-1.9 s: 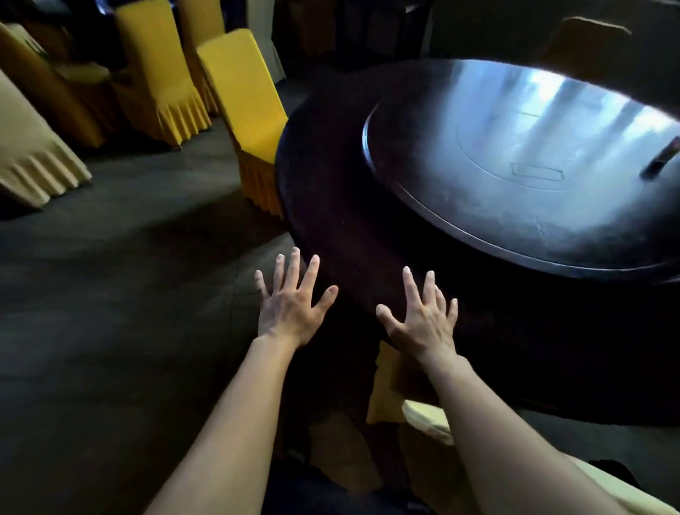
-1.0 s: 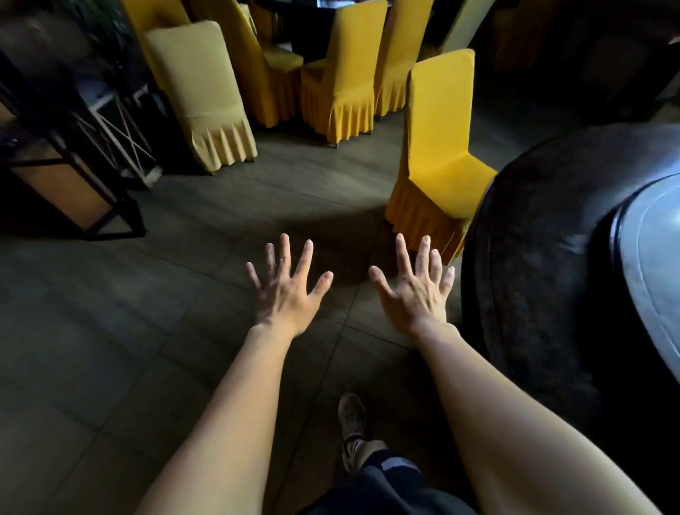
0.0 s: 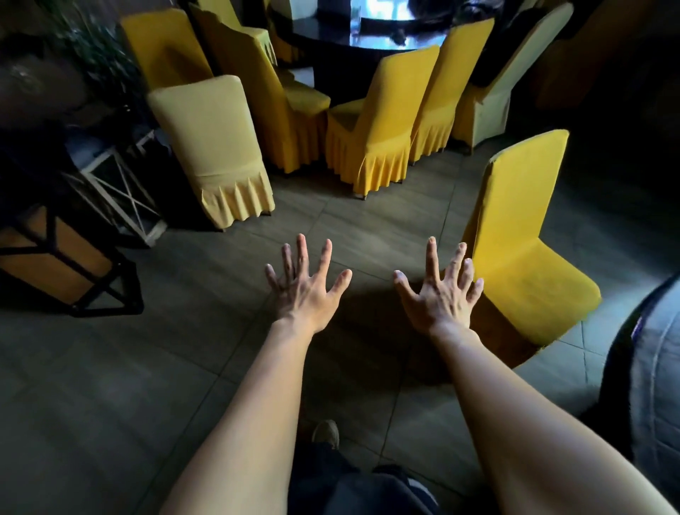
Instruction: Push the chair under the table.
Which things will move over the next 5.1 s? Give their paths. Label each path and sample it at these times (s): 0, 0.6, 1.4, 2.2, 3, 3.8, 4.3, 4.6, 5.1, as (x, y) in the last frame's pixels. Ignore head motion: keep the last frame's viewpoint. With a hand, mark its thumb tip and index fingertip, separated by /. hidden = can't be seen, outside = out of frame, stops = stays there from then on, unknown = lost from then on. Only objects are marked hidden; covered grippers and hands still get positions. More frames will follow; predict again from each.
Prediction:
yellow covered chair: (518, 255) (518, 255) (518, 255) (518, 255) (518, 255) (516, 254) (523, 262) (539, 275) (562, 297)
left hand: (345, 270)/(325, 237) (357, 171)/(343, 152) (385, 94)/(373, 88) (422, 64)/(419, 59) (534, 104)/(556, 106) (547, 145)/(560, 161) (564, 154)/(577, 168) (588, 164)/(603, 180) (627, 186)/(639, 202)
right hand: (398, 272)/(435, 239) (402, 170)/(431, 149) (418, 97)/(442, 86) (453, 74)/(477, 73) (520, 138)/(537, 153) (536, 151)/(535, 174) (548, 159)/(552, 181) (571, 171)/(575, 195) (612, 191)/(614, 218)

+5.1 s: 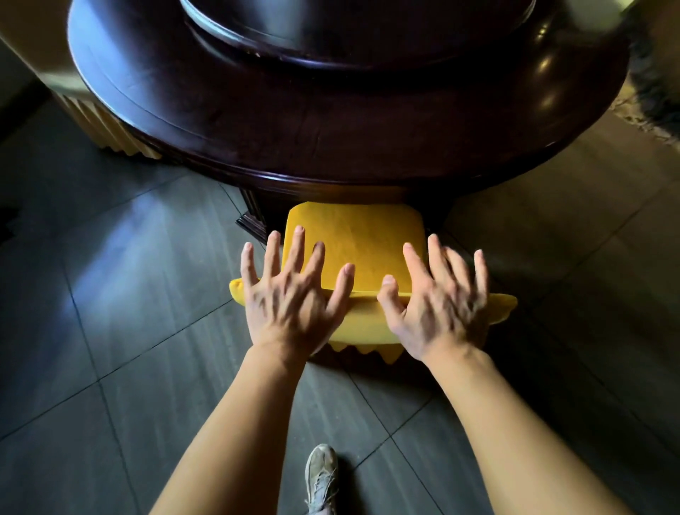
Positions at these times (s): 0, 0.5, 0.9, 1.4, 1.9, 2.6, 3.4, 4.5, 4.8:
yellow covered chair: (361, 285) (364, 257) (370, 238) (372, 238) (372, 238) (319, 288) stops
left hand: (348, 264)/(320, 246) (347, 198)/(320, 194) (347, 158)/(323, 160) (352, 161)/(326, 165) (355, 163)/(334, 173) (100, 70)/(75, 58) outside outside outside
right hand: (390, 273)/(410, 247) (388, 208)/(405, 180) (387, 169)/(403, 145) (386, 169)/(401, 147) (378, 165)/(392, 125) (149, 56)/(168, 21) outside outside outside

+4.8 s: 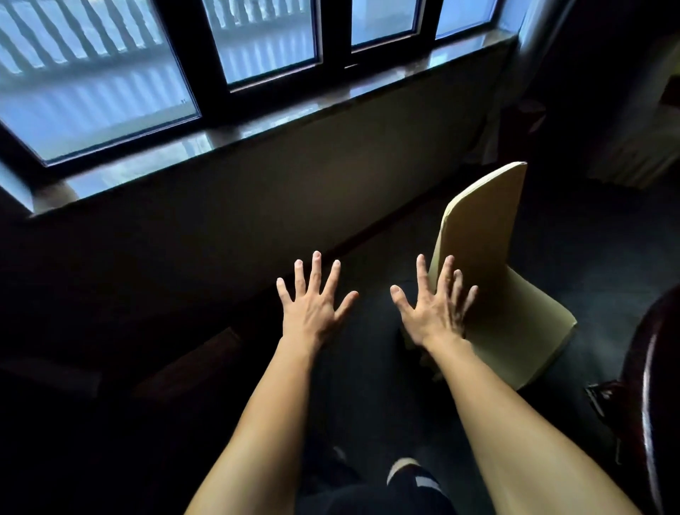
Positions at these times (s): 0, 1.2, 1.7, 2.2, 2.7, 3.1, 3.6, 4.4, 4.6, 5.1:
beige covered chair: (494, 276) (494, 276) (494, 276) (491, 273) (491, 274) (494, 269) (493, 268) (528, 289) (540, 299) (555, 317)
left hand: (353, 293)/(333, 261) (427, 167)/(420, 155) (470, 163)/(481, 159) (492, 172)/(510, 169) (500, 183)/(520, 195) (500, 182)/(518, 197) (509, 187)/(533, 203) (562, 215)/(584, 233) (577, 225)/(598, 243) (613, 252)/(634, 268)
right hand: (397, 287)/(424, 256) (453, 183)/(480, 180) (478, 179)/(499, 197) (488, 186)/(500, 211) (489, 184)/(495, 211) (492, 184)/(496, 213) (492, 192)/(502, 216) (551, 217)/(563, 248) (560, 235)/(580, 262) (596, 264)/(624, 300)

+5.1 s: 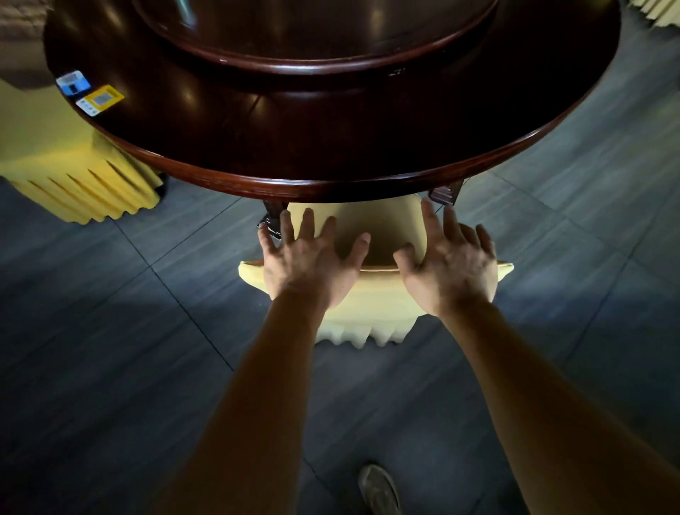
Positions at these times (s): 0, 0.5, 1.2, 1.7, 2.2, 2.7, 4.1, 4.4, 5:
beige covered chair: (370, 276) (389, 252) (407, 227) (146, 165) stops
left hand: (366, 234)/(334, 213) (387, 184)/(351, 184) (423, 144)/(391, 162) (302, 196)/(252, 153) outside outside outside outside outside
right hand: (402, 245)/(429, 199) (425, 187)/(440, 148) (455, 134)/(459, 108) (350, 178)/(368, 121) outside outside outside outside outside

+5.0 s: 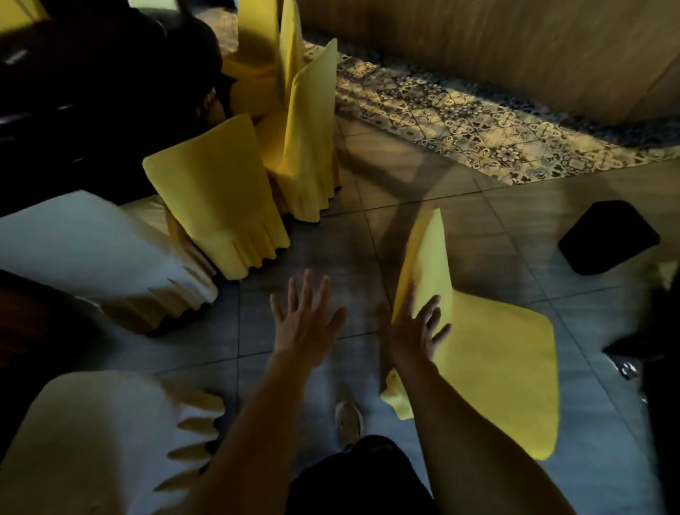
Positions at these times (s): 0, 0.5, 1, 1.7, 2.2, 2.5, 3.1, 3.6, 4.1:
yellow covered chair: (462, 340) (462, 340) (458, 345) (457, 351) (470, 356) (499, 367) (545, 387) (567, 401) (590, 399)
left hand: (345, 305)/(323, 274) (401, 249)/(394, 224) (429, 253)/(451, 249) (442, 262)/(470, 264) (475, 269)/(503, 270) (516, 278)/(541, 281) (583, 304)/(598, 304) (655, 327)/(661, 326) outside
right hand: (381, 305)/(417, 285) (403, 269)/(439, 271) (418, 267)/(448, 290) (430, 271)/(458, 301) (462, 277)/(492, 310) (503, 293)/(535, 327) (575, 313)/(612, 352) (644, 341)/outside outside

